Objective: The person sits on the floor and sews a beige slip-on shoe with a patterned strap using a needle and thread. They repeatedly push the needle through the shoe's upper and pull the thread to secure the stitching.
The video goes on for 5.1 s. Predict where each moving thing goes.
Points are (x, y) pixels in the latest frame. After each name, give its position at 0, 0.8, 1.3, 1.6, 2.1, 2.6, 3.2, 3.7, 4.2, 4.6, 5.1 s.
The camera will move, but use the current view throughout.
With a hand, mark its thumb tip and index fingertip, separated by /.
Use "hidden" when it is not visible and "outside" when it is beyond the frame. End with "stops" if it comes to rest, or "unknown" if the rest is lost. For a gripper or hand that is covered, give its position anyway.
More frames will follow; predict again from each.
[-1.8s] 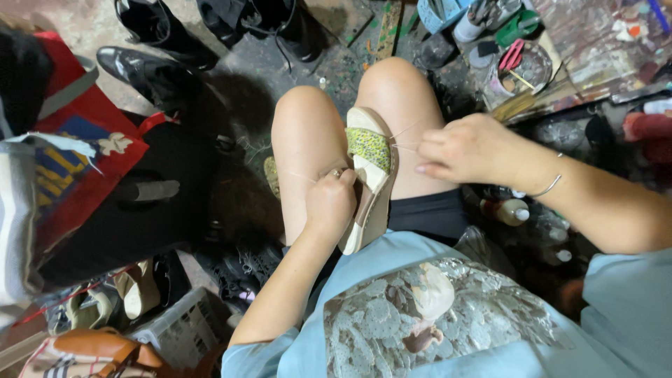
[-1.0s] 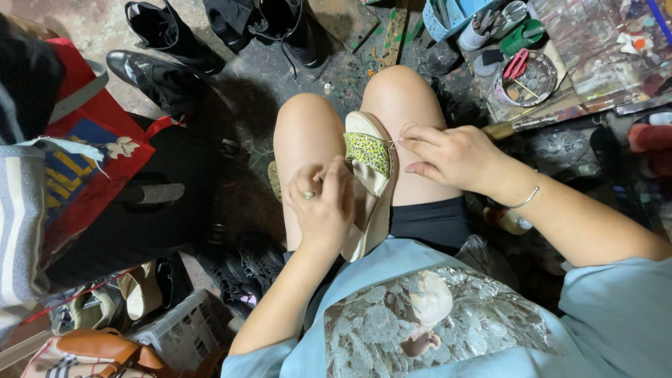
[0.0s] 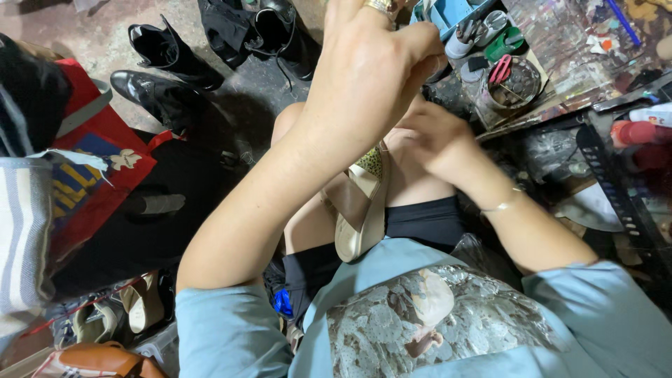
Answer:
wooden-handled sewing awl: hidden (469, 109) hidden hidden hidden (446, 186) (439, 187) (438, 183) (443, 183) (447, 183) (452, 184)
thin white thread: (384, 147) (387, 140) (401, 148) (400, 143) (397, 143) (386, 153) (335, 191) (343, 198) (382, 165) (392, 149) (424, 170)
right hand: (409, 140)/(402, 127) (397, 132)/(388, 127) (499, 147)/(505, 144) (448, 153)/(450, 138) (422, 148)/(426, 144) (365, 197)/(374, 173) (366, 197)/(357, 175) (364, 194)/(358, 179) (393, 181)/(397, 178) (403, 142)/(405, 143) (386, 217)/(396, 215)

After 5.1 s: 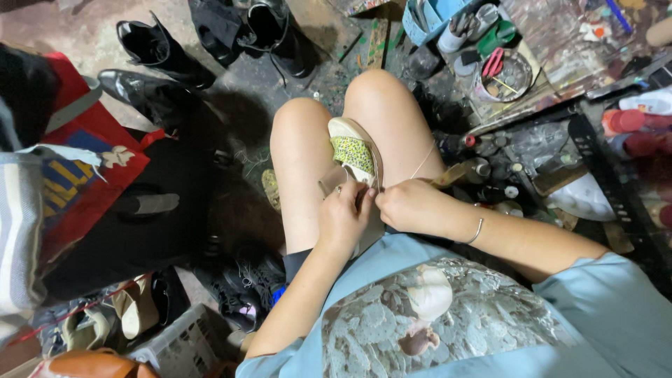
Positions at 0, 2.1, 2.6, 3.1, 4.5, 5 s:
beige sandal with patterned strap: (358, 181) (357, 176) (365, 173) (389, 137) (377, 142) (357, 156)
thin white thread: (422, 163) (401, 146) (401, 146) hidden hidden (363, 115)
small white thread snips: hidden hidden hidden (416, 119) (416, 127) (389, 142)
left hand: (373, 189)/(364, 188) (339, 171)/(339, 165) (351, 153)/(364, 130) (395, 111)/(400, 93) (355, 122)/(357, 91) (354, 129)/(347, 96)
right hand: (385, 211)/(394, 209) outside (513, 32)/(542, 2) (416, 133)/(432, 126) (413, 138)/(425, 120) (394, 155)/(391, 138)

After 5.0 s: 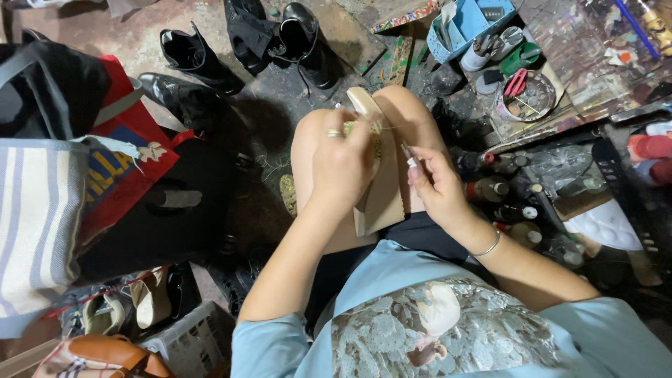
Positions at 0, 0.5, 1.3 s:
small white thread snips: (410, 158) (413, 152) (407, 143)
left hand: (377, 142)/(373, 111) (393, 111)/(387, 111) (350, 100)/(361, 99)
right hand: (413, 171)/(411, 154) (408, 162)/(416, 148) (404, 150)/(409, 141)

